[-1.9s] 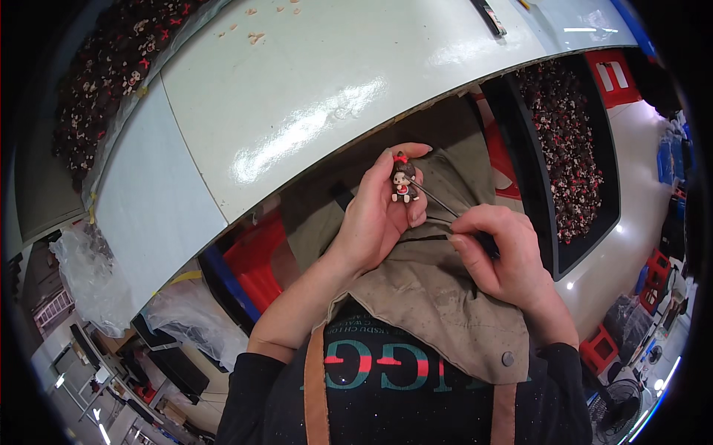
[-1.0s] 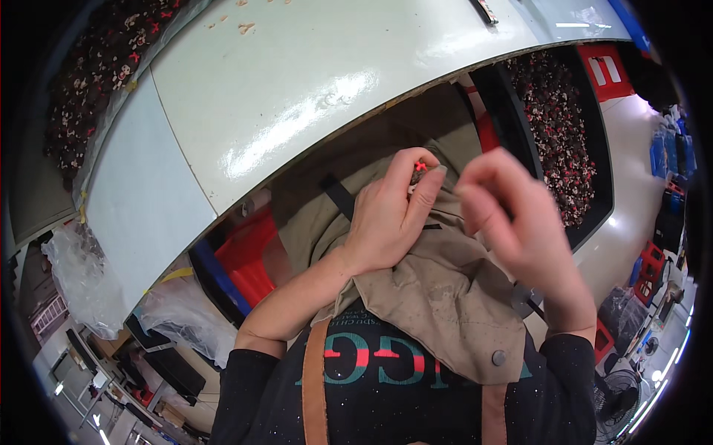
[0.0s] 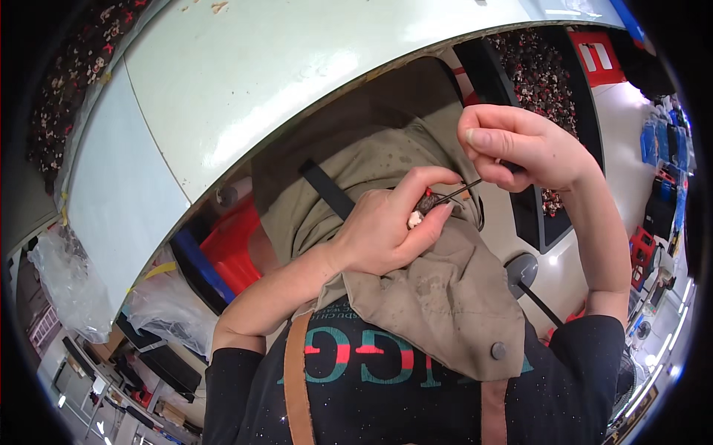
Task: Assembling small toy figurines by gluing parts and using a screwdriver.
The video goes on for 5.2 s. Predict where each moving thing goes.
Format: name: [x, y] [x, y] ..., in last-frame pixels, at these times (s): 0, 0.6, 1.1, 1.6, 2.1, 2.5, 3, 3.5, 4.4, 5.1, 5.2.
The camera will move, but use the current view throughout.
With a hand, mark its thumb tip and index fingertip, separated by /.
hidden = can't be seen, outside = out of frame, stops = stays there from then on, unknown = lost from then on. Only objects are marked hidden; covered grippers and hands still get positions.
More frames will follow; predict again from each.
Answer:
small brown and cream figurine body: [416, 218] [407, 211] [405, 224] [401, 214] [383, 198] hidden hidden hidden hidden hidden hidden
brown figurine head with red bow: [429, 202] [423, 198] [417, 208] [419, 201] [401, 182] [374, 160] [398, 176] [418, 147] hidden hidden hidden
blue-handled screwdriver: [481, 180] [480, 196] [466, 183] [475, 194] [442, 68] outside stops
left hand: [443, 214]/[449, 174] [431, 213]/[443, 176] [428, 229]/[448, 190] [422, 216]/[444, 170] [416, 204]/[430, 158] [392, 188]/[420, 133] [403, 190]/[396, 192] [396, 140]/[397, 123] [353, 128]/[367, 113] [359, 115]/[376, 116] [357, 113]/[376, 115]
right hand: [468, 136]/[481, 154] [487, 156]/[486, 167] [447, 136]/[453, 159] [473, 148]/[473, 162] [542, 99]/[543, 106] outside [422, 203]/[376, 164] [414, 171]/[397, 135] [367, 139]/[360, 139] [372, 138]/[374, 135] [376, 137]/[371, 137]

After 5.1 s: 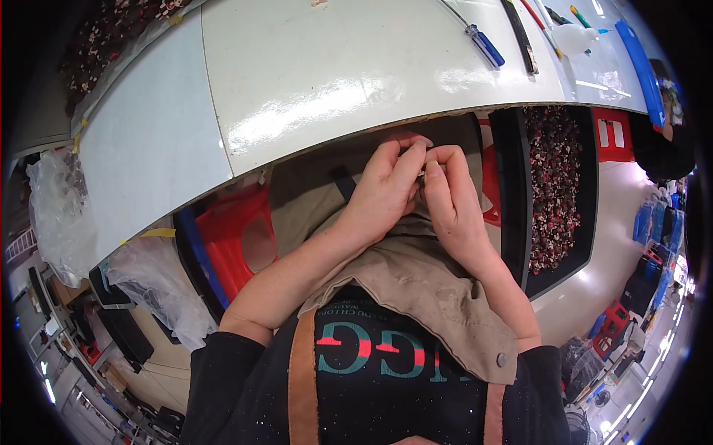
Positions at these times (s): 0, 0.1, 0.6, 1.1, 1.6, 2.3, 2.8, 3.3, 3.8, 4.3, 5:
small brown and cream figurine body: hidden hidden hidden [422, 190] [403, 178] [413, 194] [423, 182] [445, 189] stops
brown figurine head with red bow: hidden hidden hidden [447, 192] [481, 193] [384, 38] stops
black utility knife: [518, 31] [518, 31] [518, 31] [518, 31] [518, 31] [518, 31] [551, 41] [547, 174] [489, 202] [474, 208] [468, 209]
left hand: [421, 143]/[429, 147] [419, 140]/[428, 146] [430, 147]/[437, 139] [426, 160]/[453, 170] [423, 158]/[462, 153] [407, 162]/[431, 172] [418, 186]/[428, 154] [439, 187]/[443, 167] [434, 178]/[448, 169] [438, 178]/[443, 168] [436, 184]/[444, 162]
right hand: [428, 165]/[427, 163] [430, 165]/[424, 163] [436, 160]/[437, 155] [450, 184]/[446, 170] [491, 180]/[465, 173] [479, 21]/outside [556, 60]/[558, 46] [539, 183]/[523, 166] [493, 206]/[482, 181] [480, 212]/[467, 178] [478, 214]/[462, 179]

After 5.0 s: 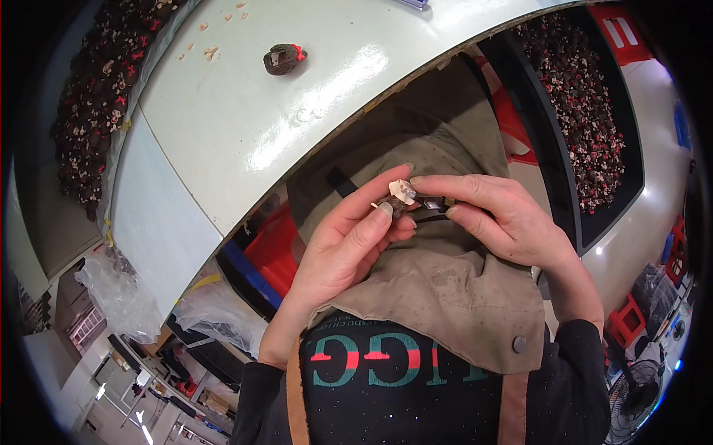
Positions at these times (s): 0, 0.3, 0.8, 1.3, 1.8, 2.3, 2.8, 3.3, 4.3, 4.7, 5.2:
small brown and cream figurine body: [397, 200] [396, 200] [397, 201] [397, 189] [401, 199] [398, 197] [400, 195] [400, 206] [409, 211] [410, 215] [415, 219]
black utility knife: [451, 206] [450, 206] [442, 209] [434, 196] [464, 179] [446, 199] [434, 193] [460, 202] [455, 205] [465, 212] [468, 215]
left hand: [380, 209]/[398, 168] [383, 210]/[399, 170] [386, 212]/[400, 175] [383, 200]/[395, 165] [378, 199]/[404, 177] [374, 200]/[399, 174] [381, 204]/[404, 178] [381, 211]/[405, 186] [388, 208]/[416, 197] [393, 209]/[420, 201] [399, 211]/[423, 205]
right hand: [456, 215]/[424, 182] [455, 216]/[423, 185] [453, 215]/[424, 185] [443, 201]/[414, 170] [457, 188]/[439, 157] [441, 207]/[410, 177] [449, 184]/[427, 157] [454, 212]/[423, 178] [455, 212]/[422, 187] [451, 225]/[424, 195] [451, 231]/[427, 204]

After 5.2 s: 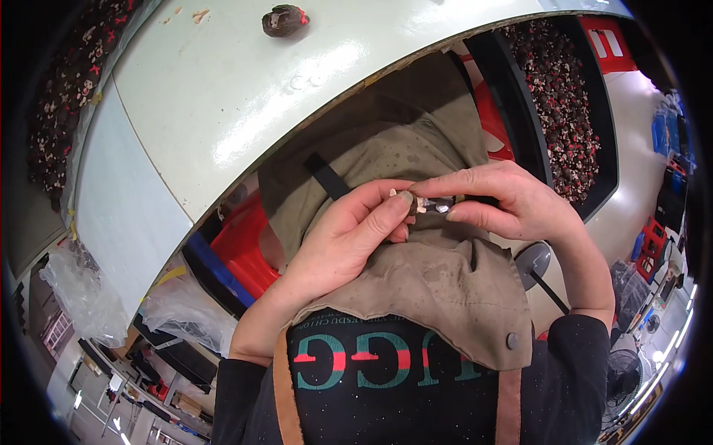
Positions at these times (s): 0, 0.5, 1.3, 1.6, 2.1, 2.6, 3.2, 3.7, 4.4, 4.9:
small brown and cream figurine body: [413, 205] [414, 207] [410, 205] [416, 209] [409, 202] [405, 201] [405, 196] [405, 198] [400, 201] [400, 192]
black utility knife: [468, 202] [442, 208] [439, 208] [447, 195] [444, 204] [451, 195] [438, 199] [437, 176] [437, 200] [429, 189]
left hand: [399, 195]/[420, 191] [394, 194]/[421, 200] [398, 202]/[414, 190] [403, 208]/[416, 192] [406, 213]/[407, 182] [404, 215]/[403, 183] [403, 208]/[403, 178] [403, 209]/[401, 179] [406, 215]/[395, 179] [412, 208]/[396, 174]
right hand: [453, 218]/[426, 189] [449, 218]/[424, 193] [444, 218]/[421, 187] [450, 204]/[431, 172] [444, 214]/[422, 183] [448, 203]/[425, 163] [436, 208]/[415, 176] [441, 184]/[415, 159] [434, 212]/[410, 178] [435, 200]/[413, 170]

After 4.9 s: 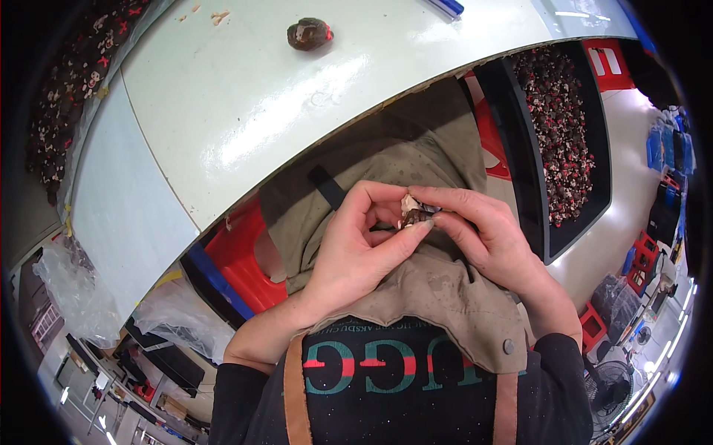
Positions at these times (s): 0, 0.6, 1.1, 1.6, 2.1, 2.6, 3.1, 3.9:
small brown and cream figurine body: [411, 212] [425, 203] [409, 207] [389, 214] [430, 161] [433, 137] [428, 154] [418, 152]
black utility knife: [439, 210] [545, 45] [546, 31] [538, 34] [564, 19] [513, 113] [471, 148] [461, 151]
left hand: [423, 228]/[407, 195] [429, 231]/[422, 181] [413, 236]/[409, 185] [390, 240]/[392, 188] [423, 173]/[425, 129] [421, 136]/[426, 114] [409, 147]/[421, 128] [415, 161]/[416, 130]
right hand: [443, 221]/[424, 192] [545, 6]/outside outside outside outside [517, 110]/[486, 110] [467, 158]/[444, 128] [454, 161]/[431, 131]

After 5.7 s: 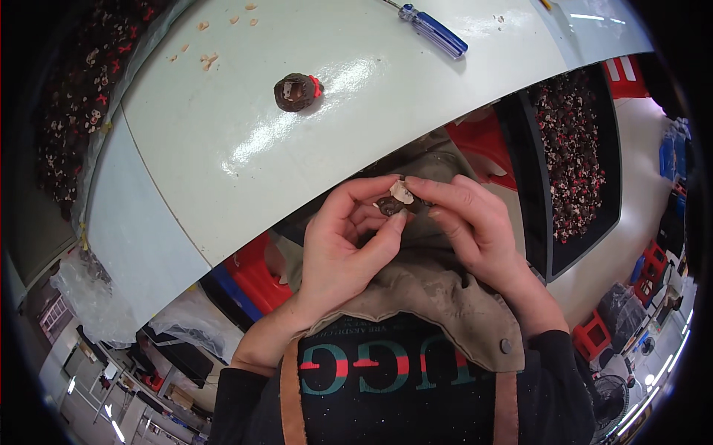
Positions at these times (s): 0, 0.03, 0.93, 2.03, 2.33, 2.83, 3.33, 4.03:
small brown and cream figurine body: [396, 199] [396, 198] [403, 206] [415, 216] stops
black utility knife: [430, 205] [431, 204] [576, 43] [462, 224] [457, 220] [453, 218] [442, 218] [440, 218]
left hand: [400, 219]/[393, 177] [400, 220]/[393, 177] [395, 220]/[407, 179] [402, 231]/[406, 188] [409, 233]/[411, 193] [410, 232]/[414, 194] [411, 233]/[413, 197] [410, 233]/[411, 199]
right hand: [436, 211]/[417, 182] [436, 208]/[418, 179] [542, 22]/[541, 17] [443, 234]/[447, 219] [432, 237]/[447, 219] [432, 232]/[448, 214] stops

